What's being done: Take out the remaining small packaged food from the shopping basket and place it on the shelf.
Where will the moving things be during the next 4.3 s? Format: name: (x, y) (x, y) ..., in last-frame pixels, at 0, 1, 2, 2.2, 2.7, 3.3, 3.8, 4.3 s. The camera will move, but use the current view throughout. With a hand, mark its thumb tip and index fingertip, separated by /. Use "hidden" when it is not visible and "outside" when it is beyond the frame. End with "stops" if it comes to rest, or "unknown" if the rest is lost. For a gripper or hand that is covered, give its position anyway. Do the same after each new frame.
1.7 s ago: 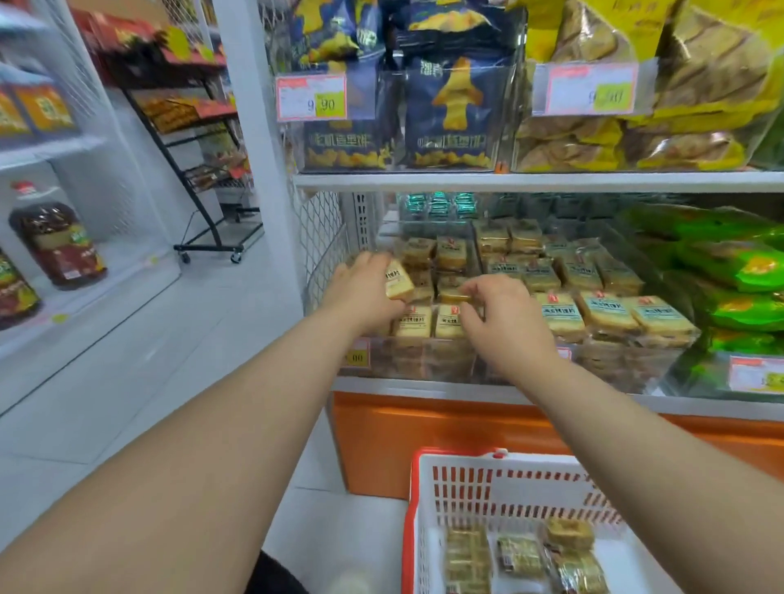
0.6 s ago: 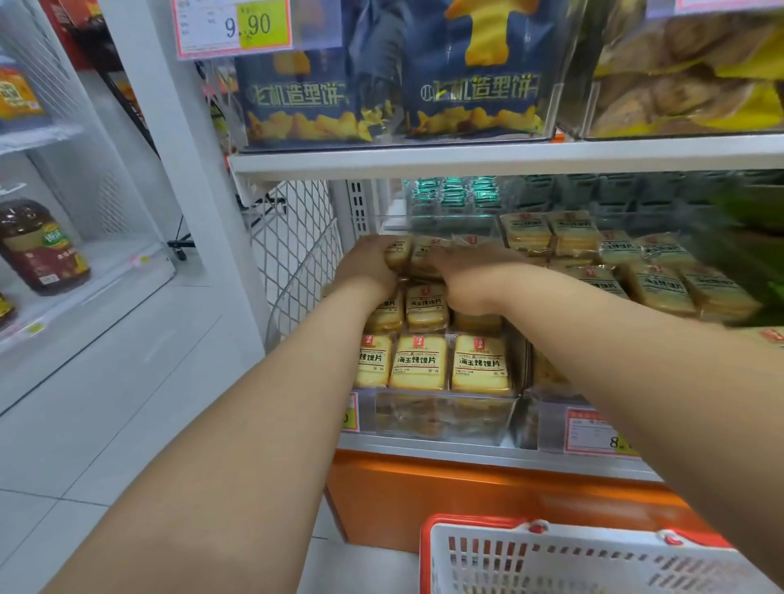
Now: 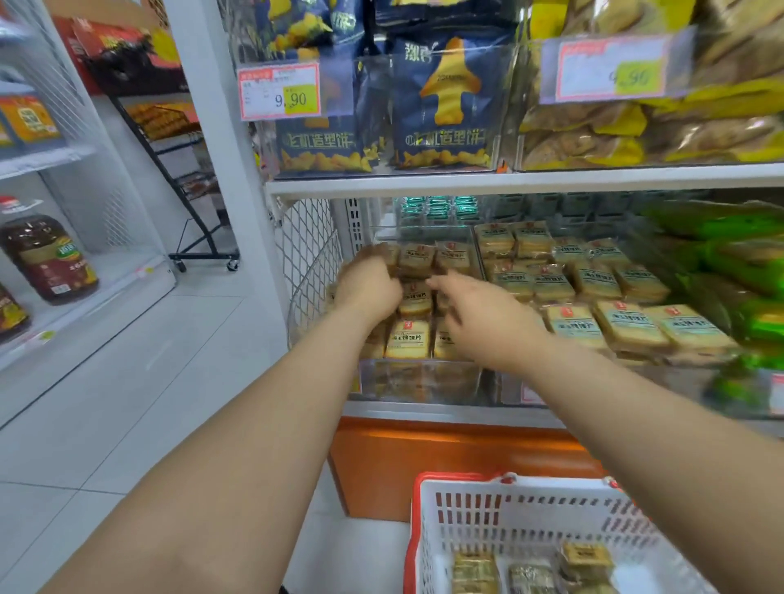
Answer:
small yellow cracker packet: hidden outside (546, 570) (532, 559) (420, 431) (349, 255) stops
left hand: (394, 282)/(397, 266) outside (543, 582)/(525, 553) (519, 549)/(517, 522) (427, 407)/(402, 379) (340, 345)/(319, 290) (342, 343)/(324, 295) (340, 345)/(330, 307)
right hand: (451, 308)/(425, 276) outside outside/(545, 529) outside/(551, 547) (409, 489)/(429, 440) (350, 275)/(355, 246) (344, 271)/(343, 246) (348, 275)/(355, 247)

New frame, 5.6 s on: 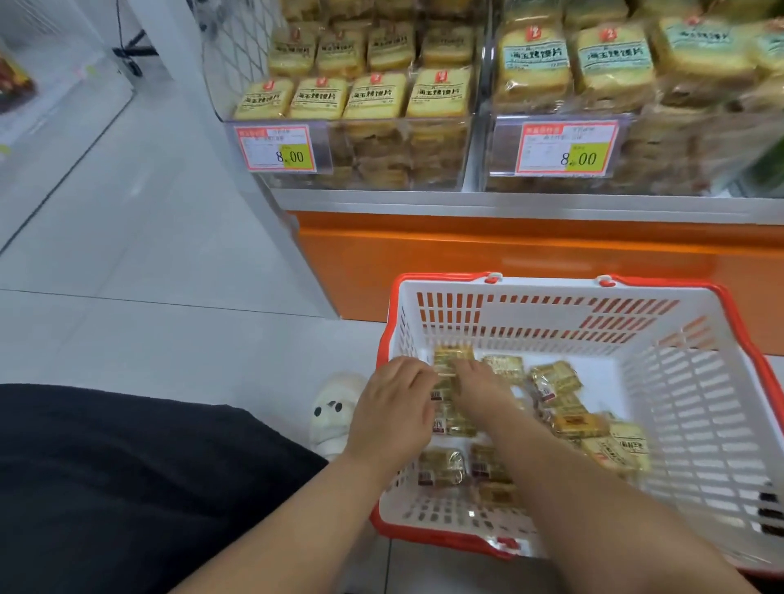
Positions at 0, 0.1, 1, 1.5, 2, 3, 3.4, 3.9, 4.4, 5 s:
small yellow cracker packet: (452, 360) (452, 362) (420, 309) (408, 292) (340, 29) (284, 24) stops
small yellow cracker packet: (446, 391) (446, 391) (446, 391) (446, 391) (446, 391) (446, 391) (446, 391) (447, 357) (462, 369) (464, 349)
left hand: (426, 398)/(437, 384) (426, 396)/(437, 382) (441, 325)/(427, 305) (394, 299)/(401, 293) (234, 102)/(216, 33) (293, 132)/(289, 71) (434, 376)/(442, 343) (446, 410)/(446, 407) (441, 405)/(440, 405) (455, 339)/(455, 327)
right hand: (457, 387)/(454, 361) (461, 399)/(459, 367) (454, 361)/(436, 324) (375, 354)/(396, 248) (311, 73)/outside (302, 80)/(311, 15) (478, 349)/(477, 342) (470, 378)/(448, 357) (455, 378)/(467, 364) (480, 342)/(455, 327)

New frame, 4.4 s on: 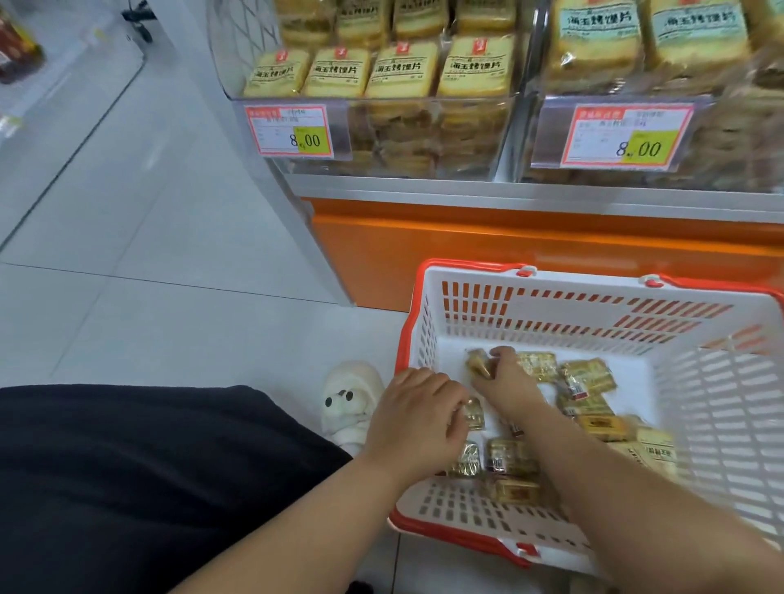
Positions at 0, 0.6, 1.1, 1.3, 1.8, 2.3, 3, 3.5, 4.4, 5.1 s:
small yellow cracker packet: (480, 364) (491, 352) (482, 282) (445, 164) outside outside stops
small yellow cracker packet: (472, 414) (472, 414) (472, 414) (472, 414) (472, 414) (472, 414) (472, 414) (472, 414) (476, 362) (470, 246)
left hand: (461, 408)/(459, 408) (482, 347)/(482, 332) (480, 262)/(468, 261) (368, 118)/(380, 144) (339, 134)/(317, 82) (333, 131)/(318, 77) (412, 228)/(412, 195) (453, 397)/(458, 372) (460, 352)/(447, 325) (459, 182)/(453, 180)
right hand: (473, 374)/(486, 359) (508, 349)/(481, 331) (452, 351)/(477, 258) (415, 233)/(443, 131) outside (335, 20)/outside (454, 208)/(451, 186) (494, 419)/(477, 405) (499, 368)/(457, 375) (446, 312)/(457, 174)

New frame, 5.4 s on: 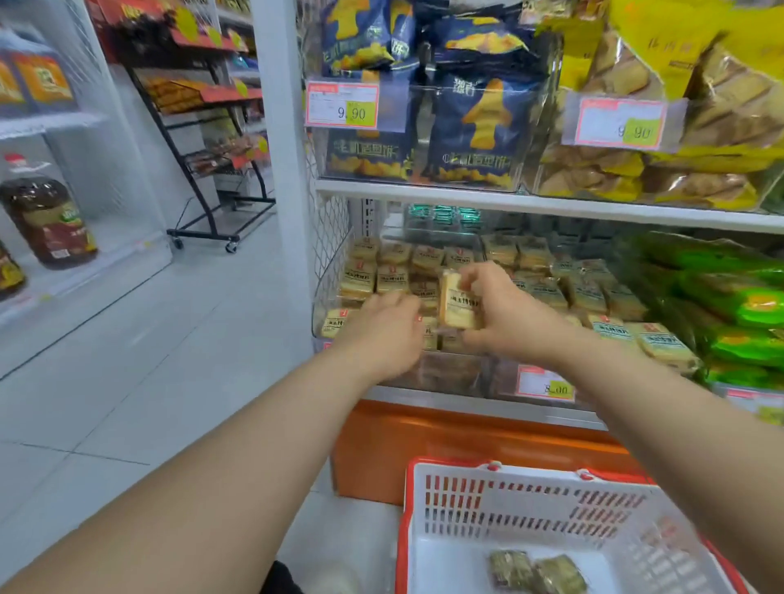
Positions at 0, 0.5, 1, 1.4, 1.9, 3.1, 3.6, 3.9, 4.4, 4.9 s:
small yellow cracker packet: (459, 300) (434, 285) (419, 284) stops
small yellow cracker packet: outside outside outside outside outside outside (527, 564) (502, 471) (453, 280) (461, 271)
left hand: (421, 315)/(421, 296) (400, 301)/(392, 281) (404, 302)/(396, 283) (402, 310)/(395, 288) (488, 482)/(489, 458) outside (529, 575)/(514, 509) (507, 523)/(514, 429) (469, 311)/(450, 252) (471, 293)/(467, 256)
right hand: (453, 336)/(458, 283) (437, 307)/(429, 275) (415, 302)/(419, 273) (419, 297)/(426, 274) (512, 471)/(509, 468) outside (534, 566)/(522, 556) (507, 480)/(523, 479) (492, 316)/(491, 289) (488, 318)/(488, 295)

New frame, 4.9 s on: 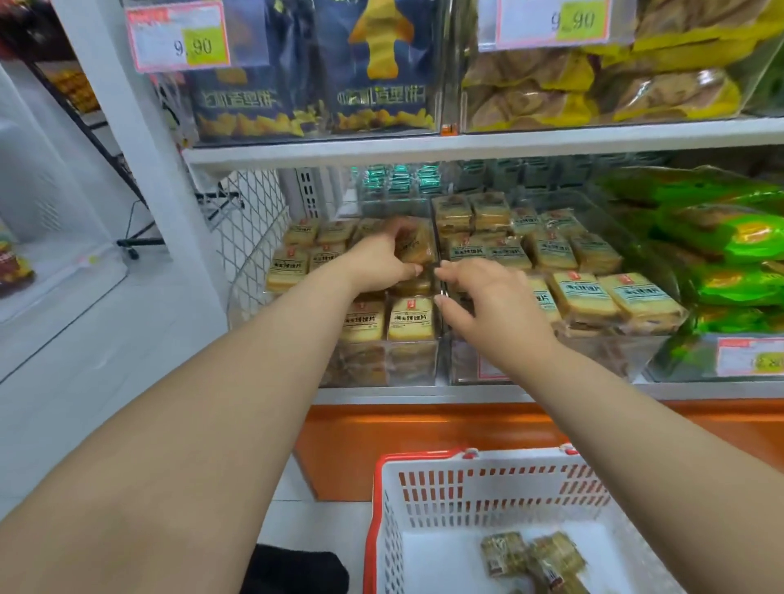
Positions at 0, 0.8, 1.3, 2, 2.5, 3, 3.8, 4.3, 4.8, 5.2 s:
small yellow cracker packet: (414, 242) (418, 263) (410, 260) stops
small yellow cracker packet: outside outside outside outside (496, 569) (457, 384) (416, 299) stops
left hand: (421, 267)/(414, 225) (420, 282)/(418, 245) outside/(515, 567) outside/(452, 581) outside/(472, 524) (463, 432)/(453, 337) (423, 325)/(418, 274) (459, 401)/(454, 352) outside/(496, 585) (467, 592)/(464, 570)
right hand: (438, 295)/(436, 267) (470, 311)/(463, 277) (556, 535)/(549, 531) outside/(491, 581) (509, 552)/(490, 568) (479, 391)/(457, 411) (483, 351)/(471, 343) (537, 456)/(532, 456) (571, 577)/(565, 573) (515, 576)/(501, 540)

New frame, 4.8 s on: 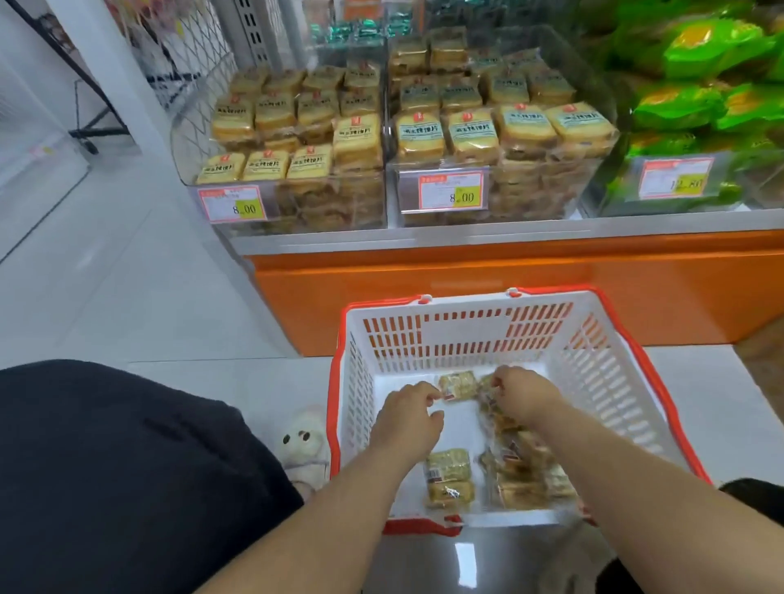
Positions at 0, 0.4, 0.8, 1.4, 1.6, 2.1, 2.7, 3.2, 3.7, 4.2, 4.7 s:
small yellow cracker packet: (458, 386) (450, 384) (434, 374) (417, 306) (376, 229) (294, 142) (317, 142) (310, 144) stops
small yellow cracker packet: (448, 465) (448, 465) (448, 465) (448, 465) (448, 465) (448, 465) (448, 465) (448, 465) (448, 465) (436, 445) (421, 367)
left hand: (439, 405)/(437, 389) (416, 399)/(416, 387) (411, 390)/(393, 362) (423, 341)/(413, 258) (375, 271)/(367, 178) (289, 173)/(284, 119) (295, 170)/(315, 116) (334, 217)/(342, 149) (411, 422)/(412, 378) (406, 409)/(403, 371) (435, 394)/(412, 338)
right hand: (501, 387)/(498, 386) (462, 398)/(454, 376) (439, 357)/(438, 371) (426, 291)/(398, 298) (401, 223)/(400, 215) (333, 162)/(332, 119) (347, 184)/(341, 129) (432, 298)/(420, 293) (444, 446)/(431, 436) (437, 448)/(427, 430) (429, 354)/(405, 362)

